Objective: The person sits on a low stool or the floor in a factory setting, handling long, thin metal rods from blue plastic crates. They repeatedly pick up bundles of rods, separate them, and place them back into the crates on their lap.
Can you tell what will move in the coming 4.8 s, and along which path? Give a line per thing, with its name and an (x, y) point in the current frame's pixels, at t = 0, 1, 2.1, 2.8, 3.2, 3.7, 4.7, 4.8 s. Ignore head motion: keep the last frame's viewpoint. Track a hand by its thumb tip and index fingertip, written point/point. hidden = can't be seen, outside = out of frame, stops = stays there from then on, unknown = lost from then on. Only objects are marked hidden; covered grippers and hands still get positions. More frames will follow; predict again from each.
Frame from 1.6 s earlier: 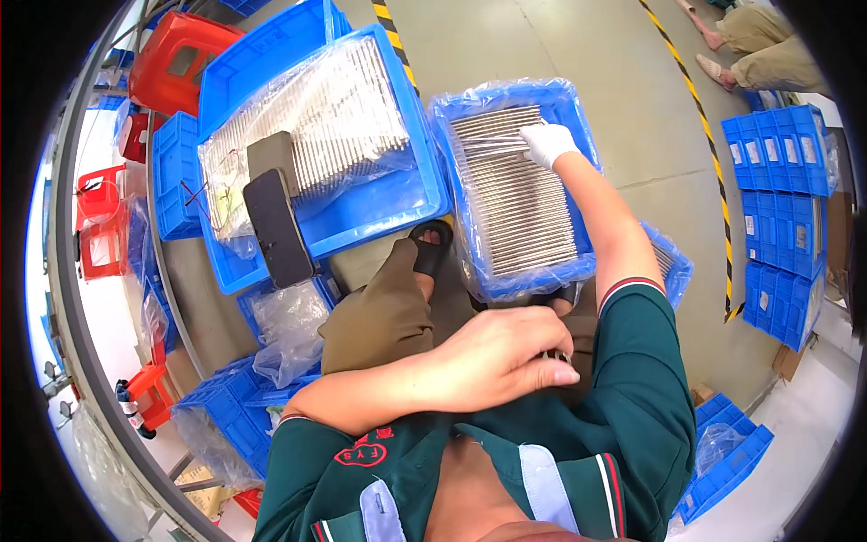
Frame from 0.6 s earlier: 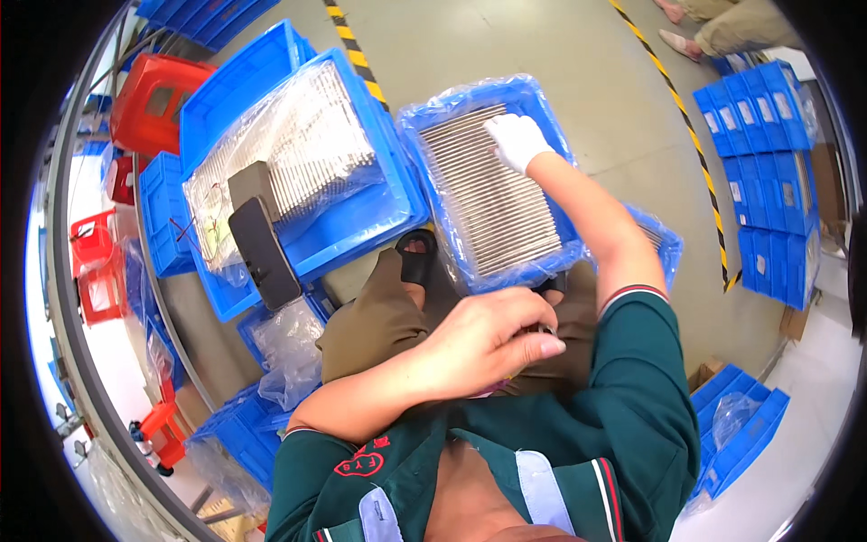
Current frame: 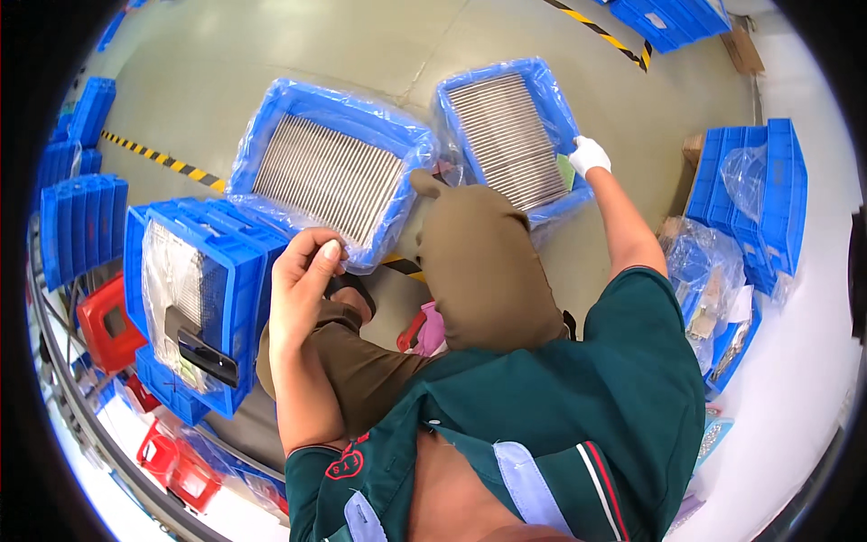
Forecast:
bundle of thin metal rods: hidden (505, 166) (510, 64) (234, 181) (227, 155) (238, 140) (261, 72) (278, 56)
left hand: (336, 246)/(343, 242) (348, 215)/(352, 218) (223, 175)/(250, 183) (154, 236)/(164, 217) (196, 194)/(212, 175) (206, 179)/(225, 166) (285, 165)/(309, 178) (288, 167)/(312, 180)
right hand: (574, 153)/(575, 143) (535, 177)/(532, 172) (520, 98)/(518, 114) (273, 195)/(286, 193) (265, 173)/(275, 173) (275, 167)/(281, 169) (263, 102)/(275, 119) (274, 87)/(285, 97)

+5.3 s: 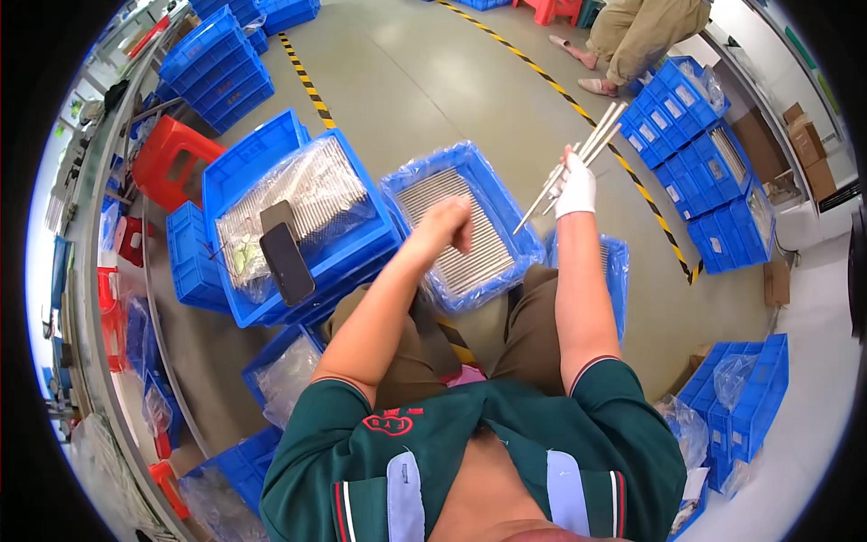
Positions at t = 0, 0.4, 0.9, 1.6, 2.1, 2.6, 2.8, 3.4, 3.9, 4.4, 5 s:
bundle of thin metal rods: (588, 146) (483, 165) (455, 184) (465, 175) (474, 174) (514, 178) (560, 164) (476, 187) (438, 187) (447, 190) (472, 186)
left hand: (466, 199)/(468, 223) (487, 209)/(494, 224) (395, 146)/(412, 153) (449, 166)/(463, 170) (475, 181)/(483, 194) (508, 224)/(509, 238) (497, 225)/(501, 241) (480, 206)/(488, 220) (397, 152)/(412, 159) (421, 156)/(433, 162) (472, 183)/(478, 196)
right hand: (566, 148)/(564, 157) (475, 187)/(481, 197) (475, 203)/(475, 210) (477, 195)/(477, 199) (478, 188)/(473, 198) (510, 154)/(509, 164) (554, 146)/(548, 156) (472, 183)/(471, 193) (481, 204)/(480, 210) (477, 204)/(476, 206) (491, 184)/(488, 187)

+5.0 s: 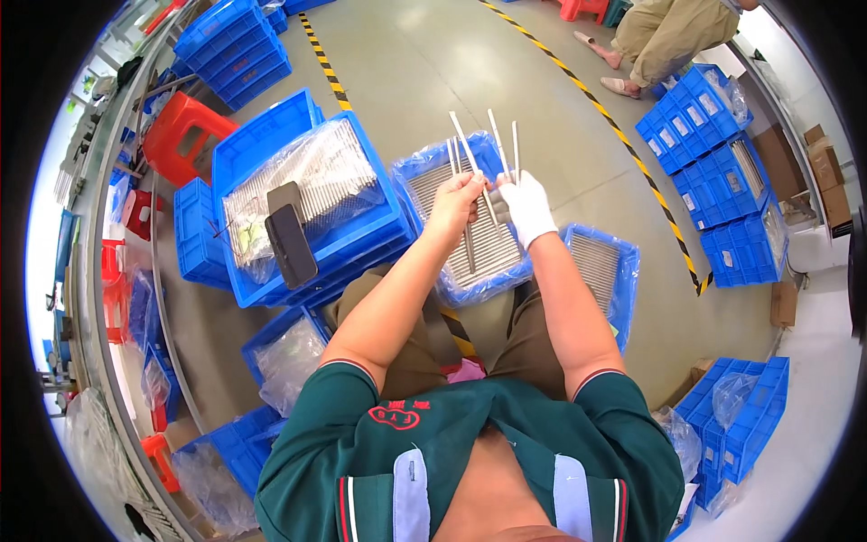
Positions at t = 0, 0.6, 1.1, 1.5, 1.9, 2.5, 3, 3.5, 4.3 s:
bundle of thin metal rods: (480, 179) (510, 217) (487, 210) (452, 188) (442, 185) (463, 196) (469, 195) (490, 224) (472, 221)
left hand: (480, 176)/(486, 189) (493, 210)/(500, 223) (486, 201)/(496, 214) (437, 155)/(448, 167) (423, 146)/(436, 153) (474, 174)/(481, 180) (475, 177)/(481, 187) (503, 201)/(507, 218) (477, 189)/(487, 204)
right hand: (500, 177)/(496, 181) (562, 145)/(560, 153) (481, 178)/(484, 188) (498, 182)/(495, 191) (483, 201)/(479, 198) (490, 191)/(487, 174) (490, 177)/(482, 180) (516, 155)/(516, 167) (473, 178)/(478, 191)

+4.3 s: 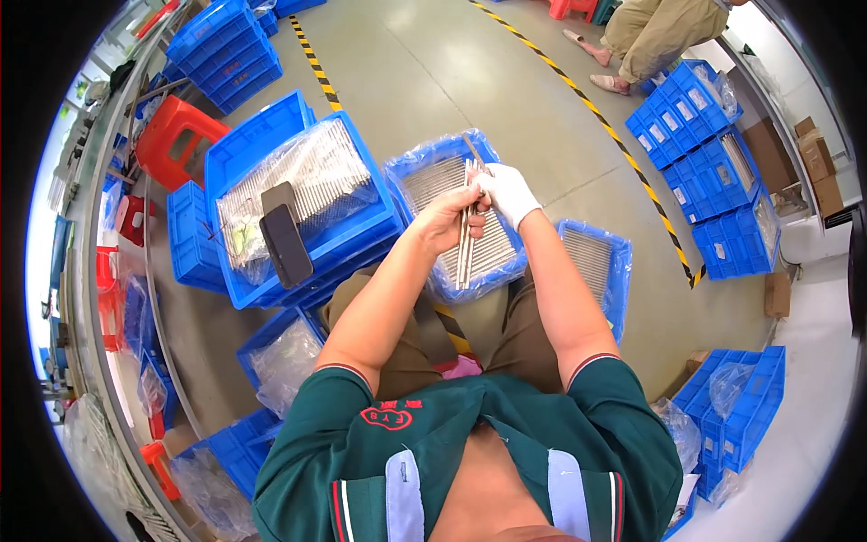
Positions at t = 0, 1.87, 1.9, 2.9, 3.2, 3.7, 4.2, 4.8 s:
bundle of thin metal rods: (469, 217) (481, 216) (481, 220) (470, 213) (453, 172) (496, 168) (444, 182) (437, 180)
left hand: (474, 185)/(484, 200) (497, 203)/(496, 217) (501, 206)/(499, 220) (469, 181)/(481, 193) (449, 148)/(465, 158) (502, 217)/(499, 216) (516, 271)/(509, 267) (502, 272)/(496, 264)
right hand: (470, 174)/(474, 187) (493, 161)/(489, 173) (497, 157)/(494, 169) (482, 164)/(474, 179) (464, 198)/(457, 220) (504, 187)/(513, 184) (467, 181)/(469, 176) (446, 186)/(447, 175)

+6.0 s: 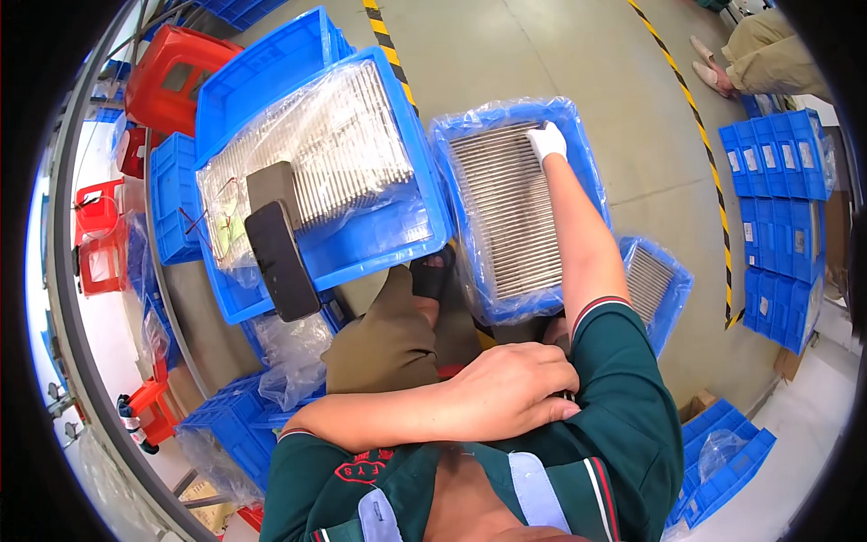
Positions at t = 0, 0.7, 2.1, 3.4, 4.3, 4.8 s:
bundle of thin metal rods: hidden hidden (625, 292) (712, 290) (594, 224) (606, 209)
left hand: (569, 412)/(569, 390) (585, 403)/(578, 385) (589, 317)/(578, 312) (588, 249)/(581, 260) (518, 175)/(542, 192) (575, 236)/(586, 237)
right hand: (531, 130)/(542, 126) (530, 129)/(545, 115) (637, 312)/(637, 306) (696, 309)/(686, 313) (584, 266)/(580, 258) (591, 253)/(589, 238)

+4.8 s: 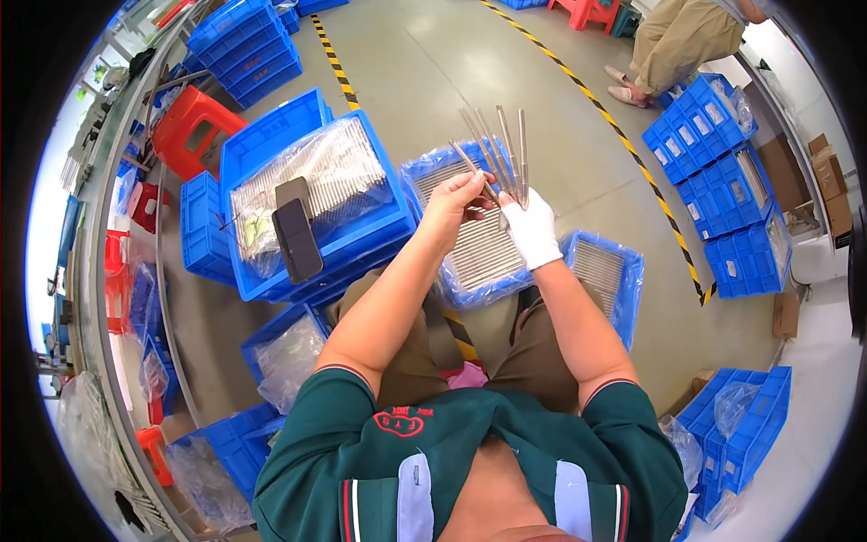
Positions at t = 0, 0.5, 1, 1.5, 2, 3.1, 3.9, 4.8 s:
bundle of thin metal rods: (500, 164) (500, 159) (523, 167) (590, 156) (491, 163) (479, 176) (486, 176) (532, 180)
left hand: (479, 177)/(491, 182) (488, 186)/(497, 196) (503, 209)/(510, 224) (485, 200)/(490, 219) (495, 214)/(495, 229) (467, 167)/(480, 175) (486, 184)/(491, 195) (499, 198)/(508, 217)
right hand: (502, 197)/(503, 194) (497, 190)/(496, 192) (514, 173)/(509, 183) (570, 153)/(565, 164) (490, 178)/(498, 187) (493, 198)/(490, 199) (492, 194)/(489, 204) (530, 173)/(529, 187)

